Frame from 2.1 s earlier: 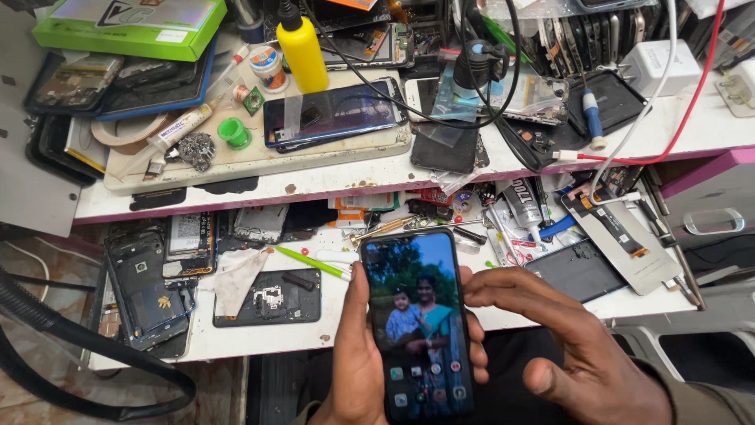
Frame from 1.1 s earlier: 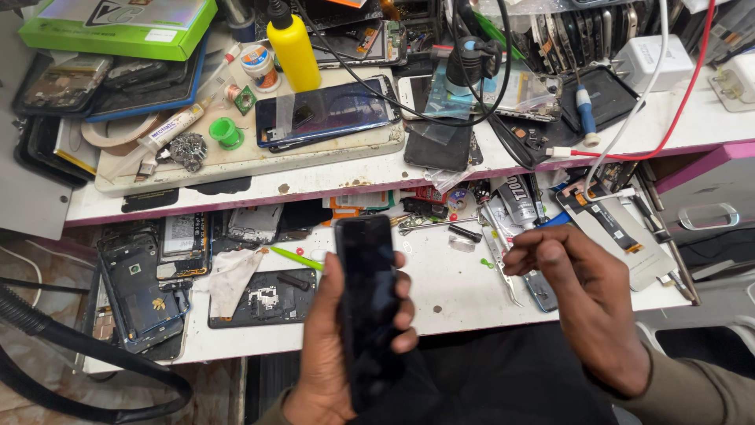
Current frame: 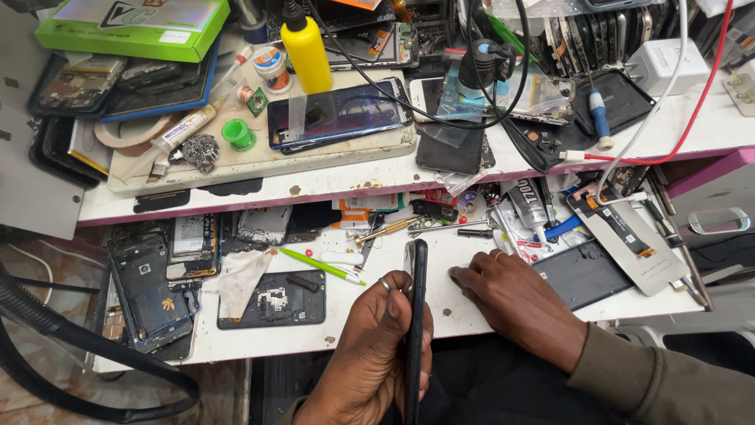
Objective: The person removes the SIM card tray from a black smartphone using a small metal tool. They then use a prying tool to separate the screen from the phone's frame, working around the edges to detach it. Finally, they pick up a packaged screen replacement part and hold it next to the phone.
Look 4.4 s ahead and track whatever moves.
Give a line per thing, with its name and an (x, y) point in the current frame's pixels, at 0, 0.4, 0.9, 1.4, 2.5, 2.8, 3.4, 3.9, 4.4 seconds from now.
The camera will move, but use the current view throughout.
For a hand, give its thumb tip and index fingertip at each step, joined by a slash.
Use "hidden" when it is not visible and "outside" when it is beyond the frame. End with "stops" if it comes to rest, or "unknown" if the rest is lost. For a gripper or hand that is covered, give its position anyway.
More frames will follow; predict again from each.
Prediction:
black smartphone: (415, 331) (423, 333) (422, 338) (450, 331) (443, 334) (442, 335) (427, 317) (446, 323) (472, 332)
small flat metal prying tool: (467, 274) (465, 281) (507, 280) (487, 253) (488, 262) (495, 265) hidden hidden hidden
left hand: (397, 291)/(418, 288) (414, 301)/(423, 288) (406, 288)/(451, 306) (445, 295)/(439, 277) (431, 296)/(438, 283) (430, 296)/(445, 280) (404, 303)/(398, 257) (427, 309)/(377, 252) (454, 333)/(373, 255)
right hand: (473, 295)/(451, 269) (464, 295)/(458, 266) (475, 270)/(481, 262) (480, 268)/(491, 274) (478, 283)/(475, 251) (476, 272)/(472, 266) (492, 326)/(534, 364) (521, 338)/(527, 373) (570, 349)/(539, 363)

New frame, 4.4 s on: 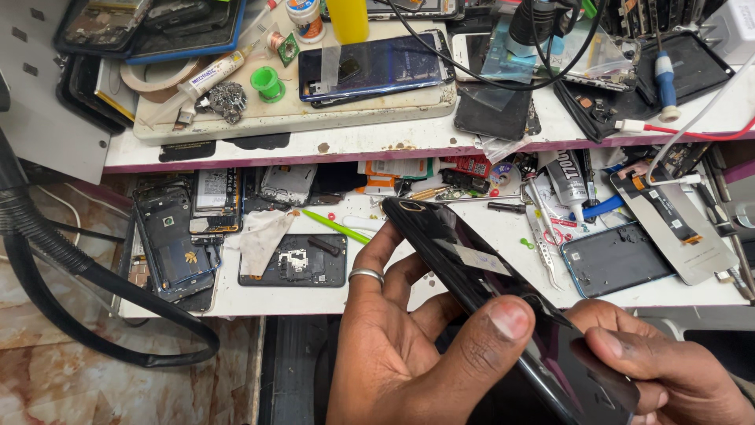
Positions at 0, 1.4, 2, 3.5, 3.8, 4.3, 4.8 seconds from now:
black smartphone: (510, 309) (490, 306) (494, 309) (490, 308) (521, 323) (526, 327) (555, 341)
left hand: (508, 310)/(407, 220) (432, 232)/(427, 219) (424, 234)/(437, 239) (506, 295)/(488, 202) (560, 349)/(508, 220) (535, 338)/(517, 236) (582, 367)/(565, 284)
right hand: (612, 336)/(574, 347) (566, 338)/(570, 399) (574, 328)/(569, 396) (531, 388)/(523, 373) (567, 384)/(529, 384) (574, 404)/(516, 393) (543, 402)/(532, 382)

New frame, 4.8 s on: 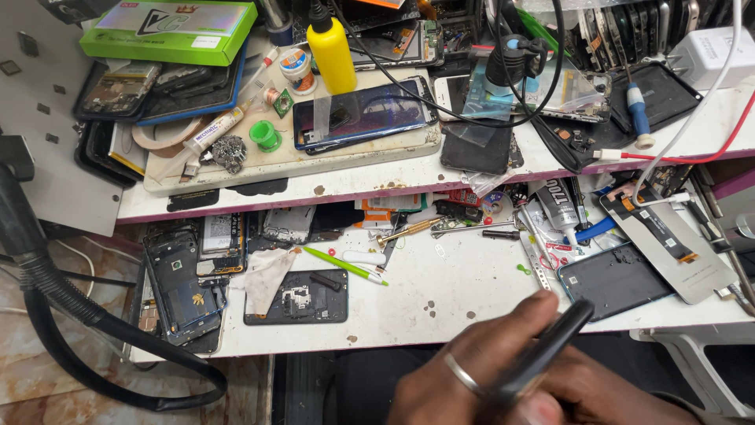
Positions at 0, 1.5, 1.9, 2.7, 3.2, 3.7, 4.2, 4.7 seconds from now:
black smartphone: (531, 364) (481, 364) (478, 366) (475, 361) (476, 367) (486, 365) (475, 362) (447, 337)
small flat metal prying tool: hidden (532, 341) (532, 341) (542, 346) (531, 348) (532, 357) (543, 322) hidden
left hand: (555, 387)/(537, 308) (506, 369)/(493, 333) (502, 361)/(489, 333) (528, 374)/(489, 337) (518, 378)/(486, 339) (521, 392)/(503, 348) (501, 346)/(491, 323) (470, 289)/(460, 272)
right hand: outside/(534, 409) (550, 361)/(548, 323) (554, 359)/(552, 321) (558, 360)/(567, 320) (547, 357)/(541, 329) (546, 366)/(526, 352) (546, 304)/(524, 302) (481, 279)/(488, 300)

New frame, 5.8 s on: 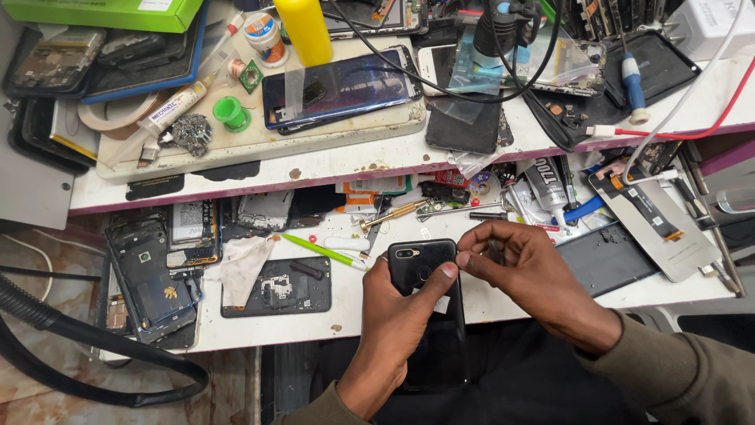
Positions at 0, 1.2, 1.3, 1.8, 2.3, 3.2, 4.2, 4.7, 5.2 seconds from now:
black smartphone: (428, 315) (410, 308) (399, 299) (377, 292) (376, 305) (376, 307) (382, 306) (386, 314) (408, 348)
left hand: (455, 267)/(441, 260) (429, 261)/(419, 253) (418, 255)/(412, 246) (373, 225)/(391, 235) (344, 211)/(385, 254) (339, 216)/(379, 257) (346, 218)/(386, 259) (354, 224)/(399, 263) (415, 247)/(473, 292)
right hand: (464, 262)/(460, 255) (478, 248)/(460, 243) (478, 249)/(464, 240) (478, 252)/(471, 242) (446, 281)/(437, 267) (474, 224)/(470, 218) (461, 236)/(470, 233) (484, 240)/(489, 227) (507, 258)/(491, 245)

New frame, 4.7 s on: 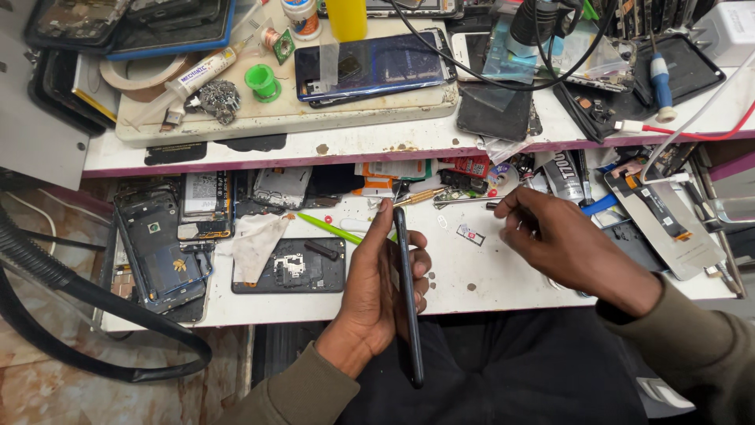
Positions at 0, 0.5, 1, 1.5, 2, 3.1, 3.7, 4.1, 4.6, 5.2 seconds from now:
black smartphone: (407, 295) (429, 330) (456, 342) (495, 315) (498, 320) (477, 327) (499, 358) (472, 367) (480, 354) (546, 363)
small flat metal prying tool: hidden (532, 227) (539, 212) (547, 195) (566, 278) (541, 303) (556, 315) (573, 360) (570, 362) (549, 330)
left hand: (380, 203)/(421, 246) (442, 229)/(494, 278) (444, 236)/(528, 314) (528, 304)/(528, 283) (539, 315)/(538, 290) (544, 334)/(530, 302) (551, 332)/(529, 311) (554, 373)/(537, 337) (558, 372)/(547, 338) (560, 356)/(549, 335)
right hand: (502, 230)/(506, 217) (534, 246)/(515, 232) (506, 308)/(500, 288) (573, 208)/(539, 195) (583, 292)/(569, 271) (577, 354)/(543, 293) (572, 388)/(557, 353) (605, 382)/(606, 340) (605, 389)/(567, 338) (581, 404)/(567, 369)

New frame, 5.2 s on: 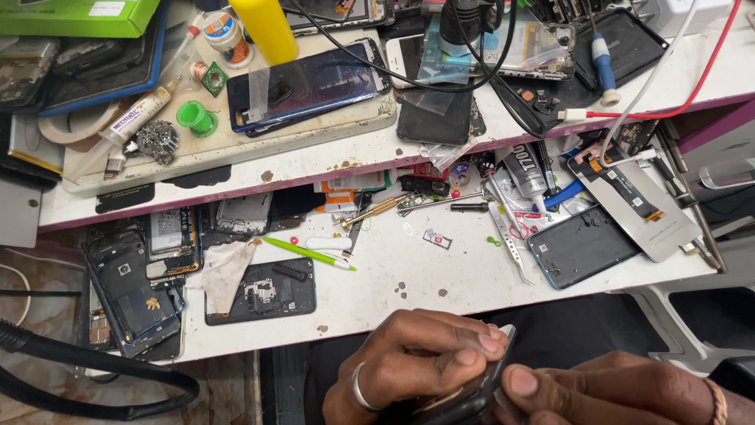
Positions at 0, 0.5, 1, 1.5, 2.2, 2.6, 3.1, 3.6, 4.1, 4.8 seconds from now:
black smartphone: (470, 390) (412, 385) (413, 399) (412, 366) (414, 371) (422, 386) (446, 404) (423, 400) (422, 361) (416, 349)
small flat metal prying tool: (505, 338) (511, 379) (504, 387) (507, 348) (505, 353) (507, 374) (508, 377) (508, 375) (508, 295) (488, 332)
left hand: (483, 381)/(474, 359) (481, 403)/(468, 366) (485, 372)/(471, 350) (484, 382)/(467, 339) (482, 398)/(470, 356) (505, 386)/(481, 356) (510, 380)/(472, 342) (511, 396)/(480, 345) (463, 360)/(445, 321) (416, 327)/(400, 281)
right hand: (541, 412)/(522, 378) (526, 390)/(529, 357) (521, 386)/(496, 375) (523, 376)/(526, 351) (516, 374)/(524, 332) (533, 374)/(517, 393) (528, 393)/(512, 398) (536, 374)/(500, 354) (518, 323)/(522, 303) (506, 344)/(501, 312)

